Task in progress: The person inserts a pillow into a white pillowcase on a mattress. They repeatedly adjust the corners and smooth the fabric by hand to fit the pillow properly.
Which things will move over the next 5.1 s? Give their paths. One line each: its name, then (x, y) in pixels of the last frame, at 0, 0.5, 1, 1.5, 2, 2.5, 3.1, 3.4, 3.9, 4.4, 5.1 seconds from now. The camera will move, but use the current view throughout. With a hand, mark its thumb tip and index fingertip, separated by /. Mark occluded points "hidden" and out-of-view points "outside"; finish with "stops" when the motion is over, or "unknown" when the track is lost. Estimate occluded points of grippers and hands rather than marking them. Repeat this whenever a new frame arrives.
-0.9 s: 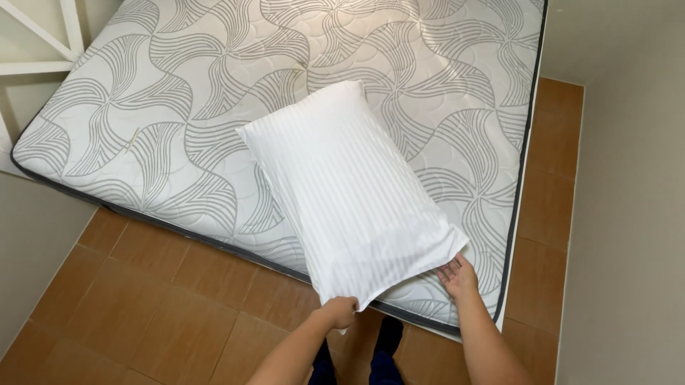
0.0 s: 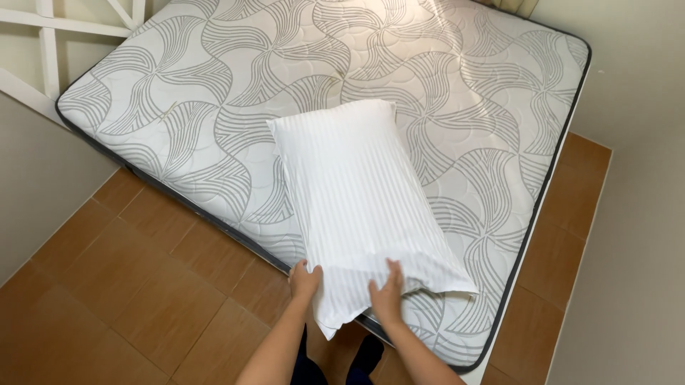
pillow in white striped pillowcase: (359, 209) (351, 207) (373, 191) (334, 183) (353, 203) (368, 186) (365, 175) (364, 186) (359, 174) (363, 187) (468, 208)
left hand: (317, 268)/(301, 259) (312, 230)/(308, 234) (369, 222)/(373, 223) (401, 176)/(394, 188) (387, 188)/(390, 185) (347, 217)/(348, 210) (346, 204)/(355, 178) (347, 210)/(355, 195) (347, 212)/(345, 211) (345, 214)/(345, 213) (437, 240)/(433, 238)
right hand: (370, 281)/(390, 259) (306, 283)/(328, 264) (348, 246)/(389, 230) (421, 208)/(426, 214) (428, 191)/(438, 197) (391, 244)/(398, 227) (396, 239)/(390, 249) (378, 232)/(367, 244) (389, 206)/(365, 232) (379, 223)/(372, 229) (474, 233)/(467, 245)

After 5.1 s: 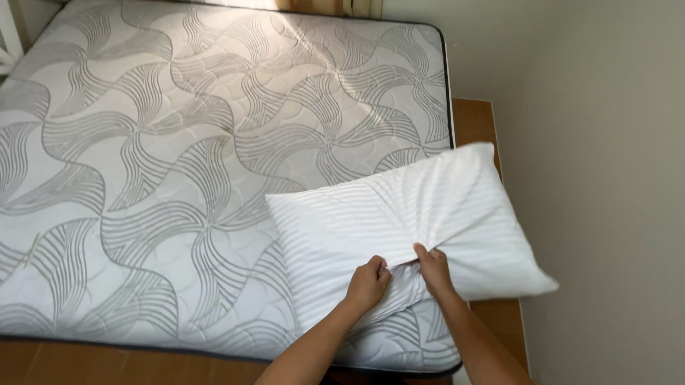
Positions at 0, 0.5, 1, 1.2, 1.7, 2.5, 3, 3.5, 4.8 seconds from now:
pillow in white striped pillowcase: (401, 237) (416, 239) (418, 240) (413, 236) (402, 235) (423, 246) (436, 240) (448, 240) hidden
left hand: (387, 274)/(383, 273) (409, 281)/(405, 271) (392, 254)/(387, 248) (391, 240)/(390, 225) (404, 235)/(395, 238) (430, 239)/(426, 238) (425, 264)/(425, 256) (416, 312)/(415, 306) outside
right hand: (417, 246)/(416, 258) (435, 235)/(435, 246) (421, 262)/(419, 268) (428, 263)/(421, 272) (429, 261)/(421, 269) (449, 236)/(445, 240) (442, 269)/(438, 268) (439, 284)/(426, 282) outside

